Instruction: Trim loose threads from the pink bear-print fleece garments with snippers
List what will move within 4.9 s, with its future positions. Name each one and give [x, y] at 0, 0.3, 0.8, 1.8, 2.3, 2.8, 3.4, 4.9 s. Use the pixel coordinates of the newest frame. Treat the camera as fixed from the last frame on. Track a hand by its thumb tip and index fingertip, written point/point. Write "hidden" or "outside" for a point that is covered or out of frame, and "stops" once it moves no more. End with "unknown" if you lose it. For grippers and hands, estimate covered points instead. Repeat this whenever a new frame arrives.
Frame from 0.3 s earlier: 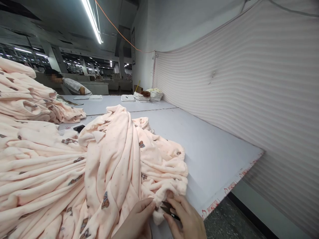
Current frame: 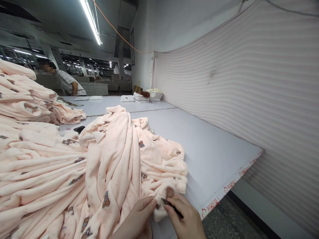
black thread snippers: [173, 208] [174, 206] [189, 195] [181, 197] [177, 200] [188, 191] [188, 193] [177, 196]
pink bear-print fleece garment: [155, 189] [155, 189] [155, 184] [155, 183] [156, 182] [155, 175] stops
left hand: [160, 199]/[165, 207] [160, 199]/[163, 210] [152, 231]/outside [162, 199]/[166, 196] [166, 200]/[168, 197] [165, 219]/[161, 221] [168, 199]/[174, 188] [165, 185]/[172, 187]
right hand: [168, 206]/[163, 201] [169, 205]/[165, 202] [187, 197]/[178, 191] [173, 196]/[174, 196] [174, 200]/[170, 192] [183, 189]/[179, 185] [186, 189]/[185, 189] [173, 197]/[171, 189]

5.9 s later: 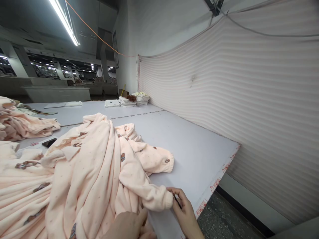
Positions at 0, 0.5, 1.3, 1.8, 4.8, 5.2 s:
black thread snippers: [177, 200] [182, 200] [167, 202] [167, 205] [183, 188] [192, 192]
pink bear-print fleece garment: [137, 186] [142, 188] [141, 188] [141, 188] [145, 184] [148, 183]
right hand: [171, 197]/[169, 197] [176, 196]/[174, 193] [166, 205]/[161, 194] [166, 204]/[161, 194] [187, 196]/[181, 181] [184, 189]/[180, 197]

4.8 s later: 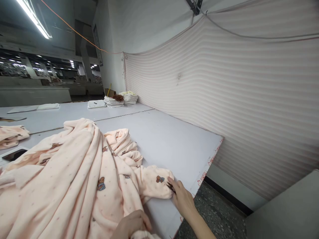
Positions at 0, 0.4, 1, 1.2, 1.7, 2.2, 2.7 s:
black thread snippers: [171, 187] [179, 191] [174, 196] [168, 205] [159, 212] [167, 190] [173, 193]
pink bear-print fleece garment: [131, 189] [134, 189] [133, 197] [132, 195] [131, 194] [131, 194] [131, 198]
left hand: [148, 235]/outside [157, 236]/[156, 211] [150, 213]/[157, 205] [148, 211]/[153, 206] [147, 205]/[152, 207] unknown
right hand: [175, 195]/[169, 181] [171, 189]/[168, 197] [172, 195]/[174, 197] [161, 207]/[159, 199] [157, 213]/[154, 206] [170, 196]/[165, 184] [167, 192]/[164, 195]

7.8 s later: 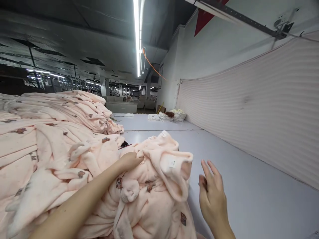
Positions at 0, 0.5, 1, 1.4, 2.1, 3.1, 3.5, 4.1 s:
black thread snippers: [205, 184] [191, 166] [185, 159] [171, 187] [186, 168] [207, 170] [211, 173] [202, 180]
pink bear-print fleece garment: hidden [160, 169] [156, 175] [155, 171] [158, 169] [163, 157] [164, 160] [161, 162]
right hand: [197, 178]/[197, 161] [188, 162]/[183, 163] [184, 157]/[181, 156] [161, 186]/[164, 186] [179, 167]/[179, 162] [198, 164]/[197, 163] [201, 166]/[197, 171] [198, 179]/[195, 173]

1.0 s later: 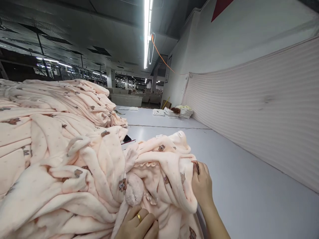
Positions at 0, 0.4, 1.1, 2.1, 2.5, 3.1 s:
black thread snippers: [197, 168] [182, 209] [199, 183] [229, 191] [236, 196] [222, 203]
pink bear-print fleece garment: [162, 186] [161, 182] [165, 180] [172, 167] [172, 171] [169, 172]
left hand: [151, 222]/[155, 227] [146, 204]/[154, 202] [151, 204]/[155, 205] [198, 182]/[197, 187] [201, 186]/[195, 194] [195, 187]/[189, 197]
right hand: [196, 166]/[192, 163] [170, 207]/[173, 206] [191, 180]/[190, 173] [217, 180]/[215, 179] [222, 184]/[216, 190] [217, 201]/[212, 191]

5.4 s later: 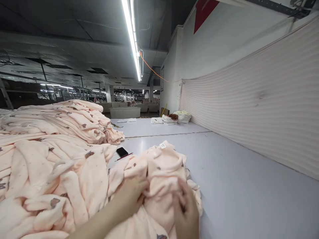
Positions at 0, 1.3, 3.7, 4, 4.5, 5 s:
black thread snippers: [182, 203] [199, 189] [178, 232] [196, 180] [216, 208] [209, 202]
pink bear-print fleece garment: [157, 186] [158, 180] [163, 191] [162, 188] [171, 191] [165, 191]
left hand: [138, 200]/[148, 198] [180, 198]/[183, 188] [148, 181]/[154, 175] [160, 222]/[168, 215] [174, 203]/[180, 206] [178, 213]/[183, 208]
right hand: [179, 184]/[184, 173] [188, 185]/[189, 186] [177, 207]/[175, 198] [190, 178]/[191, 170] [205, 200]/[203, 192] [196, 195]/[197, 199]

